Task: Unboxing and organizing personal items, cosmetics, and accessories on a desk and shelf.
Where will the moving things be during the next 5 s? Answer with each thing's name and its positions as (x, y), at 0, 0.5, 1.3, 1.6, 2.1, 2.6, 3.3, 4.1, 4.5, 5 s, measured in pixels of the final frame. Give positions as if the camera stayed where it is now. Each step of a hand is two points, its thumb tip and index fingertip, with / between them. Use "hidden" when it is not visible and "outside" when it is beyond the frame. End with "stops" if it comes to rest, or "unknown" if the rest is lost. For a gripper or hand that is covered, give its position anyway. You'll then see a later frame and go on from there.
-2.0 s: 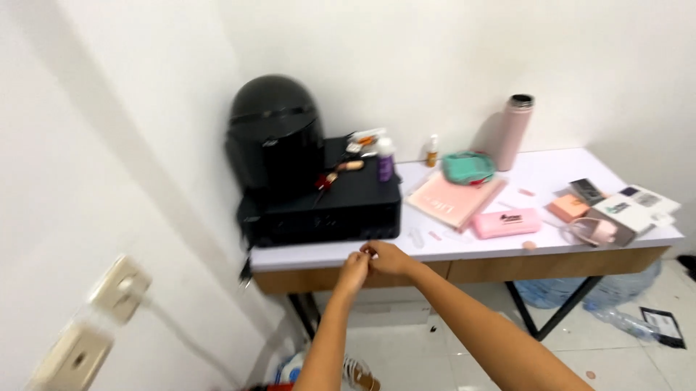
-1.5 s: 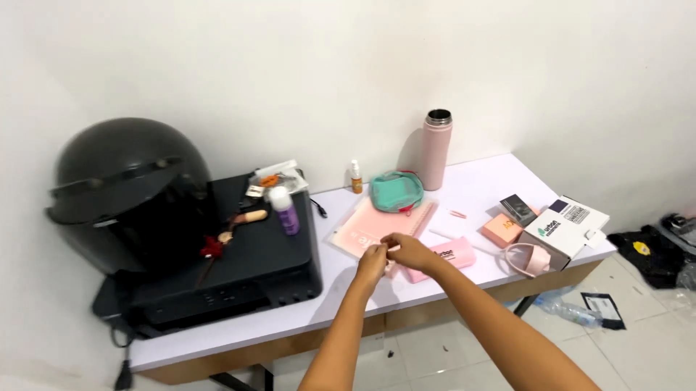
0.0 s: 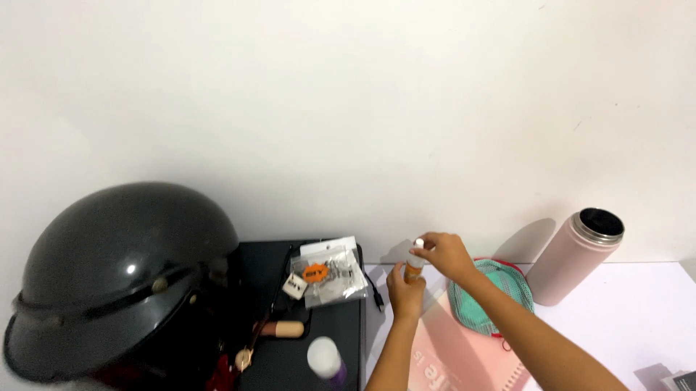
small spray bottle with orange label: (414, 262) (429, 309) outside outside outside outside outside hidden hidden hidden
purple bottle with white cap: (327, 363) (327, 363) (331, 355) (333, 308) (323, 299) (325, 304) (325, 304) hidden hidden hidden
left hand: (422, 279)/(401, 262) (437, 299)/(422, 300) outside outside/(293, 388) (299, 377)/(286, 376) (317, 385)/(300, 385) outside unknown
right hand: (412, 251)/(419, 244) (411, 261)/(413, 266) (321, 367)/(312, 309) (323, 319)/(324, 265) (318, 317)/(316, 261) (300, 383)/(290, 349) outside unknown

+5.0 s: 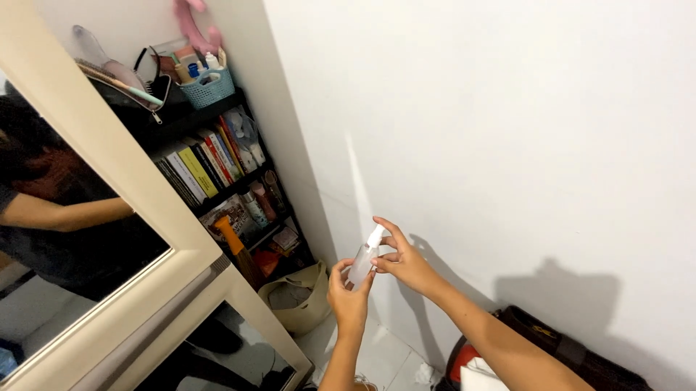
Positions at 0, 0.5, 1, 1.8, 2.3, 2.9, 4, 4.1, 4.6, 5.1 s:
small spray bottle with orange label: (365, 257) (314, 220) (264, 133) (197, 38) (180, 41) (189, 62) (194, 68) (194, 67) (193, 51) (193, 51)
left hand: (372, 273)/(353, 263) (326, 233)/(311, 226) (277, 172)/(262, 163) (226, 118)/(202, 103) (211, 104)/(194, 82) (181, 77)/(167, 62) (187, 84)/(169, 67) (186, 84)/(168, 67) (225, 88)/(198, 76) (323, 128)/(321, 120)
right hand: (372, 261)/(375, 218) (315, 224)/(322, 190) (271, 141)/(283, 106) (198, 55)/(188, 18) (178, 47)/(169, 21) (190, 70)/(183, 49) (196, 67)/(190, 53) (195, 66)/(188, 51) (222, 77)/(206, 59) (325, 137)/(312, 120)

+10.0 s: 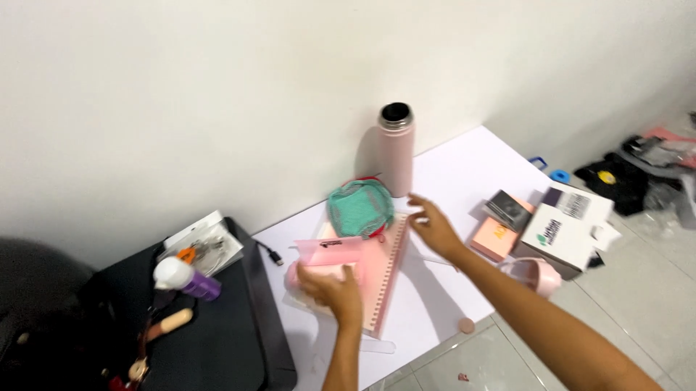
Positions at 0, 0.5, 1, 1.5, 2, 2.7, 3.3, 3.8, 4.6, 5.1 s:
pink thermos bottle: (396, 151) (396, 151) (396, 151) (396, 151) (395, 155) (395, 156) (393, 165) (398, 167) stops
pink thermos lid with straw: (539, 277) (539, 277) (508, 270) (551, 148) (426, 83) (391, 96) (390, 108) (389, 118) (390, 127) (396, 124)
left hand: (350, 269)/(306, 261) (497, 340)/(486, 287) (446, 278)/(429, 255) (419, 212)/(398, 192) (420, 127)/(379, 89) (394, 108)/(374, 88) (379, 115)/(373, 115) (409, 142)/(375, 118) (416, 143)/(362, 128) (414, 144)/(361, 130)
right hand: (410, 222)/(410, 198) (543, 280)/(522, 232) (522, 291)/(488, 264) (559, 151)/(533, 132) (423, 56)/(418, 89) (395, 73)/(403, 109) (401, 132)/(385, 94) (407, 144)/(383, 101) (388, 133)/(384, 117) (383, 110)/(396, 102)

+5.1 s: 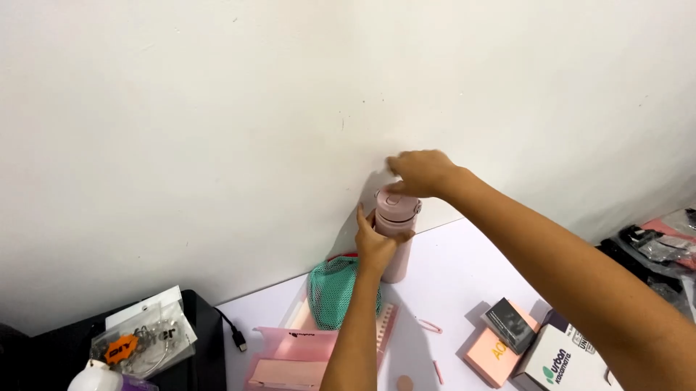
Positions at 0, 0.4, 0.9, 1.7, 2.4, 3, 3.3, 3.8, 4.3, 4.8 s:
pink thermos bottle: (396, 248) (397, 249) (397, 251) (397, 251) (401, 264) (401, 262) (397, 264) (433, 253) (471, 237) (479, 222)
pink thermos lid with straw: (397, 206) (398, 208) (390, 212) (386, 208) (388, 208) (389, 207) (383, 204) (437, 201) (491, 188) (486, 178)
left hand: (414, 233)/(357, 205) (415, 234)/(364, 205) (415, 235)/(366, 204) (413, 230)/(377, 203) (415, 221)/(384, 205) (420, 229)/(383, 207) (381, 216)/(387, 210) (462, 229)/(428, 203) (510, 216)/(477, 189) (514, 202)/(486, 177)
right hand: (384, 193)/(400, 184) (389, 193)/(425, 206) (375, 211)/(394, 201) (365, 213)/(387, 199) (373, 202)/(390, 194) (380, 226)/(377, 203) (373, 217)/(380, 197) (467, 233)/(448, 173) (502, 159)/(493, 160) (499, 196)/(479, 155)

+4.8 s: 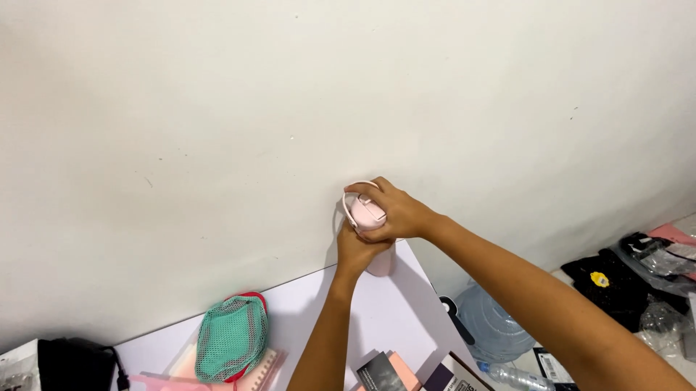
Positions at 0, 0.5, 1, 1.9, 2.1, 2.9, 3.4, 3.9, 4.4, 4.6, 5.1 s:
pink thermos bottle: (378, 255) (380, 247) (386, 228) (386, 228) (386, 228) (386, 228) (386, 228) (386, 228) hidden hidden hidden
pink thermos lid with straw: (367, 212) (369, 199) (379, 185) (379, 185) (379, 185) (379, 185) (379, 185) hidden hidden hidden hidden
white Urban cardboard box: (457, 378) (457, 378) (457, 378) (378, 361) (353, 336) (343, 304) stops
small peach box: (400, 373) (400, 373) (400, 373) (327, 368) (307, 356) (295, 342) stops
small black card packet: (380, 376) (380, 376) (380, 376) (322, 356) (298, 340) (286, 324) stops
left hand: (396, 239)/(373, 210) (392, 243)/(356, 216) (373, 313)/(346, 287) outside/(295, 364) (325, 383)/(283, 355) outside outside outside outside outside outside
right hand: (364, 237)/(348, 190) (362, 236)/(364, 173) (425, 300)/(450, 311) (400, 370)/(421, 330) (372, 351)/(394, 305) (410, 352)/(397, 358) outside outside outside outside outside

